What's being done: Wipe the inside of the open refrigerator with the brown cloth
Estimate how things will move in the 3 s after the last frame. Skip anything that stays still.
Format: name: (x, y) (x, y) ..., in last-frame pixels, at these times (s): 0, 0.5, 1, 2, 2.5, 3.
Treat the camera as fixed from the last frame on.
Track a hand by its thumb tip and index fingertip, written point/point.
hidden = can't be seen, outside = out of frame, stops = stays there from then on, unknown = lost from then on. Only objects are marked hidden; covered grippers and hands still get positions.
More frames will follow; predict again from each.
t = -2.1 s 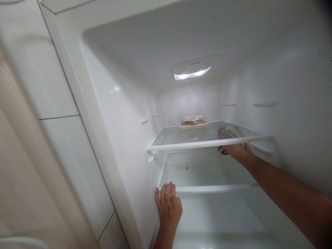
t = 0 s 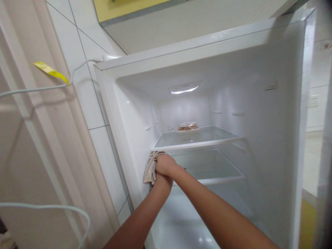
brown cleaning cloth: hidden (155, 169) (157, 166) hidden hidden (161, 152)

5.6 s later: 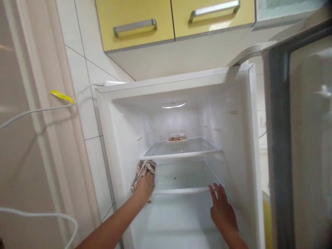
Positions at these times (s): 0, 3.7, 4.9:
brown cleaning cloth: (145, 175) (191, 201) (196, 147)
left hand: (149, 187)/(153, 179) (192, 199)/(194, 188) (153, 170)/(153, 157)
right hand: (220, 206)/(210, 187) (193, 206)/(186, 194) (204, 143)/(200, 140)

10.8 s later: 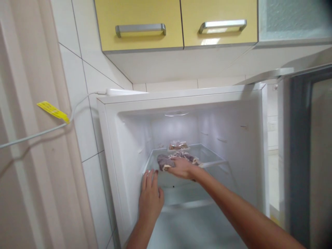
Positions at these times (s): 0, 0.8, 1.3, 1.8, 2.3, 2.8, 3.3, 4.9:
brown cleaning cloth: (177, 161) (168, 161) (162, 161) (162, 166) (154, 131) (140, 145) (149, 129) hidden
left hand: (156, 186)/(157, 172) (156, 188)/(157, 173) (156, 189)/(157, 172) (162, 158)/(161, 155) (159, 141)/(161, 132) (152, 154)/(152, 150) (153, 139)/(152, 136) unknown

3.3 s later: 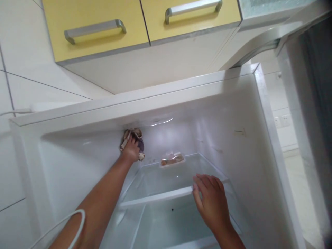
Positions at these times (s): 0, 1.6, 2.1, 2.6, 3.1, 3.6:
brown cleaning cloth: (132, 143) hidden (137, 159) (121, 184) (124, 174) hidden

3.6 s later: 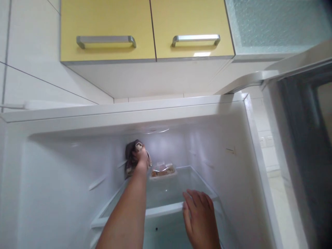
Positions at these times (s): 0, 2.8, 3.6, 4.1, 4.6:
brown cleaning cloth: hidden (197, 166) (207, 166) (206, 165) (204, 164)
right hand: (187, 204)/(182, 196) (190, 205)/(183, 196) (190, 162)/(190, 162) unknown

